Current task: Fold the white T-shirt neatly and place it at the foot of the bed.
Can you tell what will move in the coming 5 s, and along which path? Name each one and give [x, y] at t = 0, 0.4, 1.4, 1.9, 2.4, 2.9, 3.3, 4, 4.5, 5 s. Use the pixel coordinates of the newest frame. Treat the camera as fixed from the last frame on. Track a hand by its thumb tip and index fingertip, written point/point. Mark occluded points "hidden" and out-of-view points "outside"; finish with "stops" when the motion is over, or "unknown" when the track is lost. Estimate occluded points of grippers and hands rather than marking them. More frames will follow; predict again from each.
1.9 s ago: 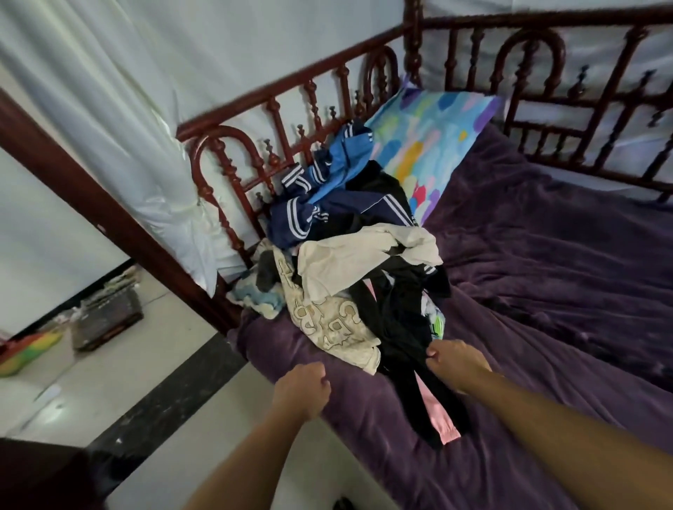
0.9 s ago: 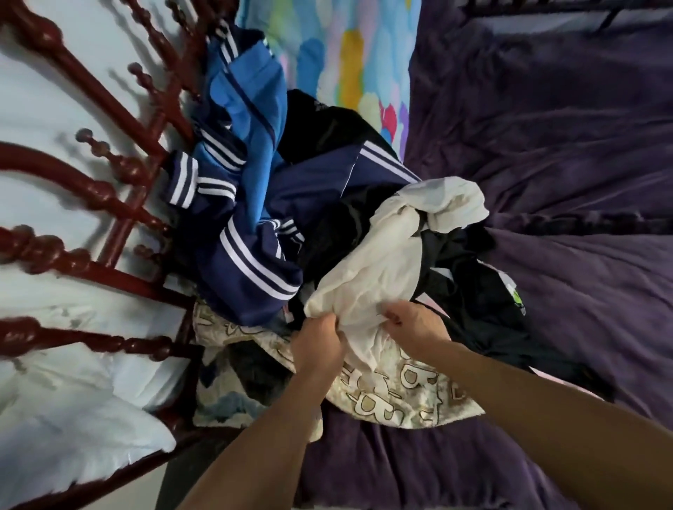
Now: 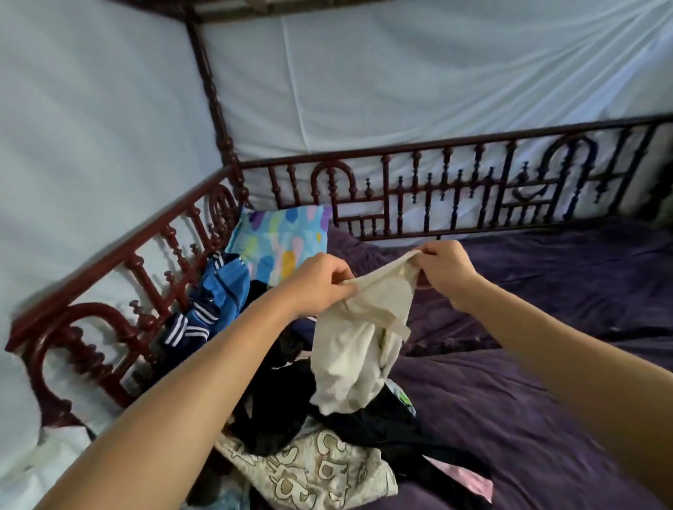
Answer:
white T-shirt with black print: [360, 331] [429, 307] [411, 306] [497, 346] [464, 264] [553, 346] [635, 399] [659, 434] [634, 439] [628, 422]
left hand: [358, 284]/[352, 291] [327, 177]/[315, 188] [374, 136]/[356, 157] [447, 234]/[427, 235] [437, 150]/[413, 160] [554, 178]/[539, 184] outside/[665, 280] [573, 356]/[569, 358] [524, 367]/[519, 365] [546, 379]/[545, 372]
right hand: [416, 257]/[415, 270] [506, 266]/[506, 274] [567, 180]/[586, 226] [659, 266]/[663, 292] [661, 197]/[671, 227] outside outside outside [638, 338]/[644, 341] [656, 359]/[652, 344]

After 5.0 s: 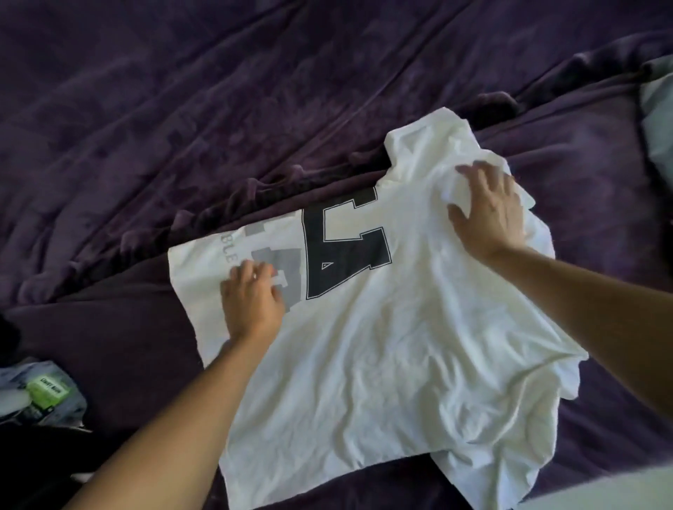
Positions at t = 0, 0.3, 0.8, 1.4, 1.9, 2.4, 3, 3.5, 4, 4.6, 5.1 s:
white T-shirt with black print: [379, 326] [372, 326] [372, 341] [376, 374] [378, 375] [364, 273] [363, 267] [364, 265] [366, 280] [345, 278] [314, 291]
left hand: [270, 295]/[268, 281] [356, 433]/[351, 432] [323, 474]/[328, 457] [294, 500]/[296, 478] [216, 480]/[216, 466] [165, 286]/[159, 272] [313, 278]/[309, 253] [310, 281]/[310, 254] [341, 263]/[347, 246] [396, 271]/[425, 245] [292, 348]/[289, 324]
right hand: [455, 205]/[461, 171] [465, 406]/[480, 405] outside/[484, 452] [556, 506]/[536, 483] [601, 364]/[572, 352] [482, 113]/[482, 116] [426, 116]/[431, 94] [414, 131]/[424, 113] [491, 254]/[475, 258] [489, 224]/[505, 233] [365, 247]/[361, 227]

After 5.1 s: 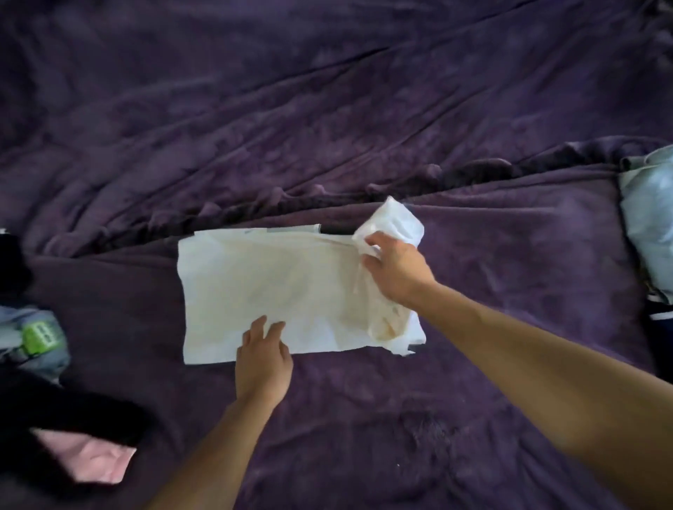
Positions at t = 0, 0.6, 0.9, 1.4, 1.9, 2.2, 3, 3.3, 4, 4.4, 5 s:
white T-shirt with black print: [310, 286] [304, 279] [311, 276] [272, 278] [287, 277] [290, 271] [308, 330] [408, 362] [669, 345] [643, 361] [670, 343]
left hand: [279, 340]/[280, 320] [321, 317]/[318, 288] [318, 317]/[316, 289] [140, 354]/[139, 343] [185, 288]/[187, 265] [214, 267]/[203, 241] [275, 285]/[266, 273] [431, 326]/[420, 310] outside outside outside
right hand: [362, 255]/[362, 239] [362, 283]/[363, 248] [381, 263]/[396, 263] [201, 268]/[213, 247] [254, 278]/[251, 246] [264, 262]/[277, 233] [329, 346]/[336, 313] [482, 399]/[489, 364] outside outside outside

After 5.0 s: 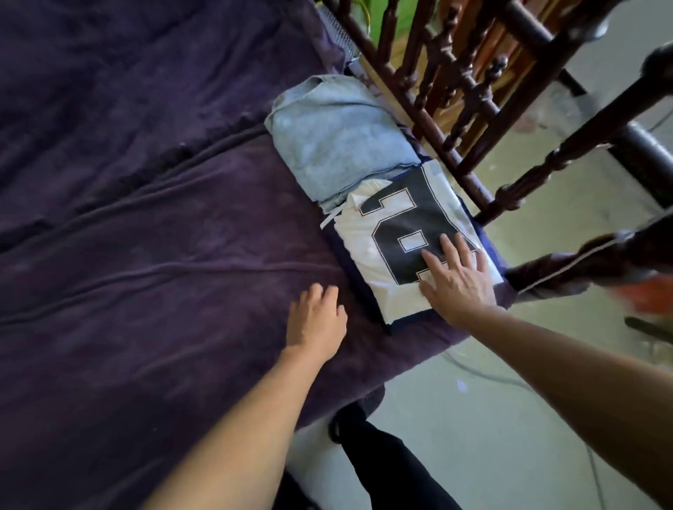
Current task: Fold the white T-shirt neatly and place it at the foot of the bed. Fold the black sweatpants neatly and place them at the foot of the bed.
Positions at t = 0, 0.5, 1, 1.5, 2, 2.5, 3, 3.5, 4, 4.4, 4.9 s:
white T-shirt with black print: [410, 240] [386, 249] stops
left hand: [340, 303]/[335, 289] outside outside outside outside outside outside unknown
right hand: [419, 280]/[424, 249] outside outside outside outside outside outside unknown

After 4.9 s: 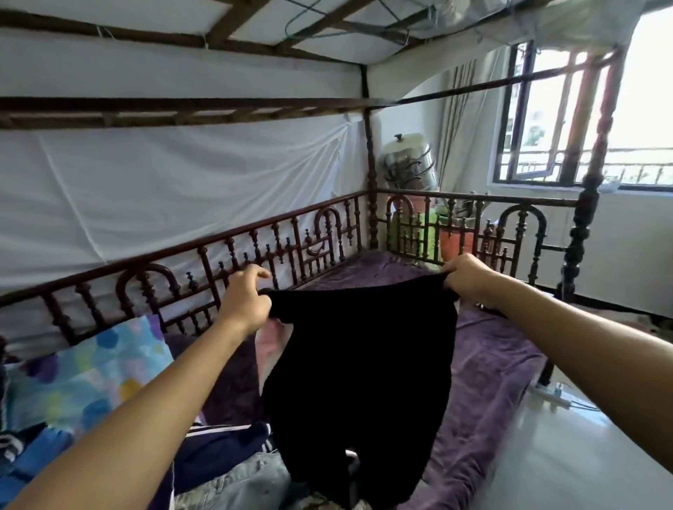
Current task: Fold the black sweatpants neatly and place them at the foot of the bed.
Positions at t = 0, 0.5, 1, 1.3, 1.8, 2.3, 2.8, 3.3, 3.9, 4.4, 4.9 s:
black sweatpants with pink stripes: [357, 384] [353, 368] [326, 271] [327, 359] [358, 379] [332, 330] [323, 347] [408, 353] [448, 349] [460, 363] [471, 380]
left hand: [255, 298]/[267, 286] [286, 318]/[263, 317] [145, 146]/[147, 149] [220, 223]/[226, 226] [323, 272]/[311, 283] [258, 203]/[258, 223] [274, 233]/[277, 229] [374, 259]/[375, 257] [428, 261]/[431, 260] [452, 275]/[454, 275] [434, 310]/[432, 311]
right hand: [452, 287]/[440, 292] [457, 249]/[439, 248] [428, 110]/[419, 116] [405, 223]/[409, 225] [424, 269]/[430, 270] [389, 202]/[394, 226] [393, 264]/[407, 261] [475, 280]/[484, 279] [499, 280]/[508, 281] [507, 299]/[513, 301] [490, 311]/[489, 310]

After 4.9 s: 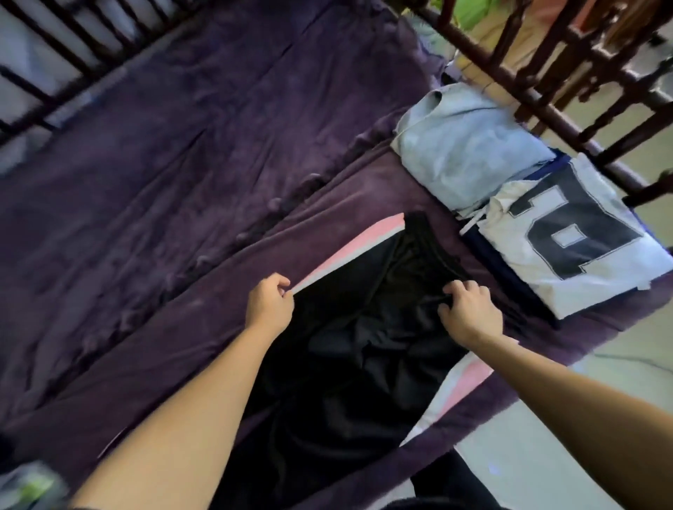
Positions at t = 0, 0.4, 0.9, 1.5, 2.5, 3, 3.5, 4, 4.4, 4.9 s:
black sweatpants with pink stripes: [352, 373] [297, 402] [233, 446] [212, 444] [241, 408] [254, 408] [308, 374] [327, 372] [302, 358] [285, 333]
left hand: [284, 292]/[288, 285] [135, 458]/[140, 451] [99, 496]/[96, 499] [35, 474]/[30, 464] outside outside/[152, 509] [353, 462]/[353, 438] [355, 461]/[355, 459] [262, 366]/[264, 359] [258, 333]/[253, 322]
right hand: [443, 304]/[449, 288] [275, 359]/[278, 348] [195, 395]/[190, 377] [163, 362]/[167, 355] [203, 462]/[205, 443] [313, 461]/[314, 438] [480, 355]/[506, 337] [500, 365]/[511, 358] [435, 257]/[437, 259] [392, 248]/[407, 218]

